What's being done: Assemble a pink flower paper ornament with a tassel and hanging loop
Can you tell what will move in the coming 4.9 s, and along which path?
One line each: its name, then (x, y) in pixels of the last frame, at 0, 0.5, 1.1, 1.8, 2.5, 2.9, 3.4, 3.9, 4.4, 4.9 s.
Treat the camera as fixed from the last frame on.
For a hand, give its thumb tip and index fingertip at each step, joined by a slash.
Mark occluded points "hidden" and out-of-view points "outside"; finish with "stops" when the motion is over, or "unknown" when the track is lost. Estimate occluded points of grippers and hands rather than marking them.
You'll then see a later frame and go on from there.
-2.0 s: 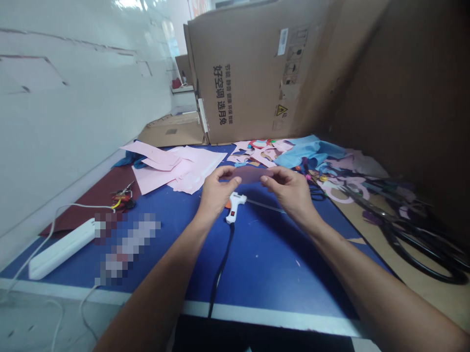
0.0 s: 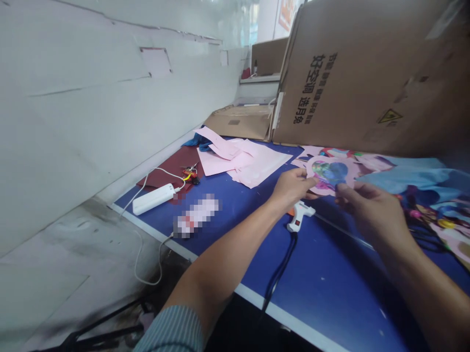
pink paper flower ornament: (330, 174) (300, 157) (300, 151) (319, 157) (333, 172) (345, 176) (348, 180) (345, 184) (335, 180) (332, 180)
white hot glue gun: (300, 213) (300, 213) (300, 213) (285, 204) (289, 189) stops
left hand: (327, 179)/(318, 180) (296, 162)/(292, 164) (298, 156)/(288, 159) (318, 162)/(306, 164) (330, 177)/(326, 176) (340, 187)/(333, 186) (339, 182)/(333, 188) (331, 182)/(325, 172) (327, 185)/(329, 180) (324, 185)/(328, 179)
right hand: (331, 184)/(341, 192) (357, 181)/(358, 186) (329, 201)/(325, 195) (295, 205)/(291, 199) (383, 182)/(355, 191) (365, 189)/(358, 198) (363, 192)/(363, 198) (366, 192)/(364, 193) (439, 181)/(440, 176) (418, 207)/(404, 197)

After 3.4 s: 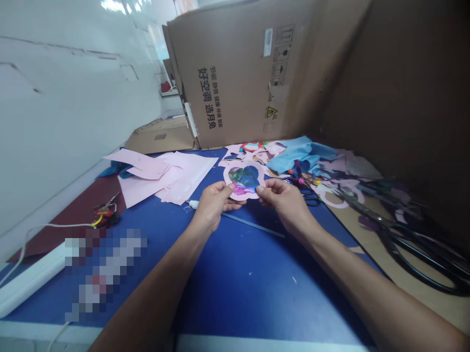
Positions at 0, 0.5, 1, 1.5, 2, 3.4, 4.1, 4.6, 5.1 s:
pink paper flower ornament: (245, 179) (244, 183) (238, 182) (235, 182) (235, 183) (234, 192) (236, 198) (240, 200) (239, 206)
dark tassel with pink bead: hidden hidden hidden hidden (296, 170) (277, 173) (273, 179) (269, 185) (253, 194)
left hand: (240, 182)/(239, 188) (236, 184)/(232, 174) (234, 187)/(235, 182) (233, 187)/(234, 182) (232, 188)/(235, 182) (236, 197)/(241, 189) (234, 199)/(241, 193) (235, 193)/(241, 189) (249, 192)/(255, 190)
right hand: (252, 188)/(260, 190) (255, 186)/(261, 185) (293, 163)/(295, 158) (301, 179)/(294, 174) (306, 173)/(298, 168) (278, 162)/(277, 151) (276, 170)/(275, 161) (271, 179)/(269, 167) (252, 193)/(249, 182)

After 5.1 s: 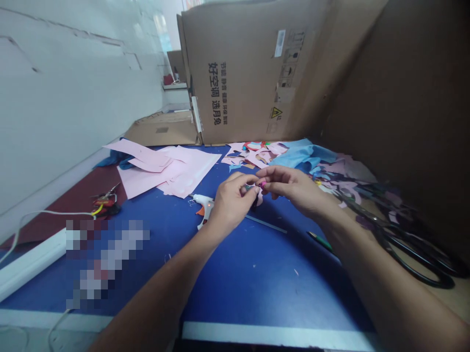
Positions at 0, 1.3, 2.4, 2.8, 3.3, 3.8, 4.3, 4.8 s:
dark tassel with pink bead: (261, 189) (247, 194) (245, 191) (245, 190) (246, 190) (249, 194) (260, 193) (263, 192)
dark tassel with white bead: hidden (270, 185) (287, 178) (314, 162) hidden hidden hidden hidden
left hand: (256, 187)/(262, 185) (246, 177)/(246, 180) (244, 177)/(245, 179) (243, 177)/(243, 179) (244, 175)/(245, 177) (253, 181)/(251, 183) (261, 184)/(259, 180) (268, 198)/(264, 185)
right hand: (261, 187)/(257, 177) (275, 189)/(269, 184) (286, 175)/(285, 167) (316, 158)/(315, 153) (308, 164)/(303, 155) (248, 190)/(251, 191) (255, 186)/(262, 189) (257, 186)/(265, 193)

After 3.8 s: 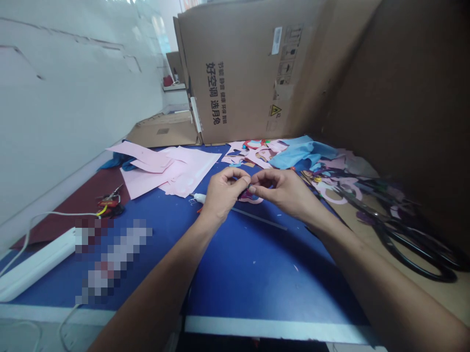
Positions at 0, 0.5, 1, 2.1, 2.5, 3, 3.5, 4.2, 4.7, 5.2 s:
dark tassel with pink bead: (248, 192) (257, 191) (261, 190) (251, 202) (250, 202) (251, 204) stops
left hand: (251, 179)/(248, 181) (259, 182)/(257, 178) (266, 195)/(262, 183) (263, 188)/(258, 191) (261, 189)/(257, 192) (264, 190)/(259, 194) (261, 190)/(257, 194) (264, 191)/(258, 197) stops
right hand: (246, 188)/(249, 189) (252, 184)/(260, 187) (254, 184)/(262, 190) (262, 177)/(268, 182) (260, 181)/(258, 182) (260, 182)/(266, 188) (266, 178)/(261, 178) (259, 184)/(262, 189) (258, 188)/(260, 185) (260, 181)/(260, 181)

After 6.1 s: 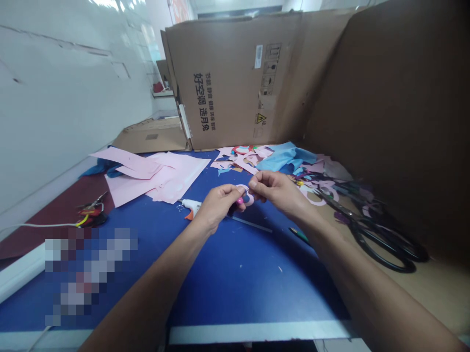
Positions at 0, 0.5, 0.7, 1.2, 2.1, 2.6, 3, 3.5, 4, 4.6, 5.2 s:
dark tassel with pink bead: (240, 203) (293, 166) (286, 174) (286, 174) hidden hidden hidden hidden hidden hidden hidden
dark tassel with yellow bead: hidden hidden hidden (297, 180) (243, 194) (241, 203) (240, 204) (244, 208) (239, 215) (233, 214) (232, 201)
left hand: (248, 186)/(245, 197) (240, 187)/(241, 188) (241, 190)/(242, 188) (241, 191)/(243, 190) (256, 191)/(253, 189) (243, 185)/(244, 191) (244, 189)/(241, 195) (245, 199)/(243, 205) (247, 198)/(244, 204) stops
right hand: (245, 182)/(254, 188) (290, 154)/(297, 154) (299, 162)/(300, 161) (301, 181)/(301, 184) (240, 176)/(250, 180) (246, 177)/(244, 173) (236, 185)/(238, 187) (236, 188)/(244, 193) (239, 188)/(246, 194) stops

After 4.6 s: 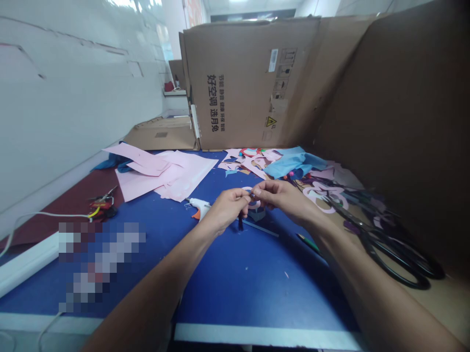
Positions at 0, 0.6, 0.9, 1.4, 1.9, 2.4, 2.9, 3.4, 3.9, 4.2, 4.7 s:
dark tassel with yellow bead: (241, 215) (240, 202) (240, 206) (240, 213) (244, 197) (251, 198) (253, 206) (249, 204) (245, 209) (249, 203) (247, 203)
left hand: (254, 196)/(250, 207) (256, 198)/(253, 206) (255, 196)/(253, 205) (257, 196)/(252, 205) (255, 203)/(255, 195) (256, 205)/(257, 193) (263, 206)/(256, 201) (258, 208)/(258, 203) (260, 198)/(253, 197) (257, 193)/(251, 195) (252, 192)/(248, 194)
right hand: (251, 191)/(256, 198) (248, 191)/(257, 198) (252, 186)/(257, 195) (249, 194)/(255, 196) (257, 180)/(261, 188) (258, 178)/(263, 186) (256, 183)/(262, 190) (254, 185)/(261, 192) (249, 186)/(256, 193) (248, 185)/(255, 193) (254, 181)/(257, 190)

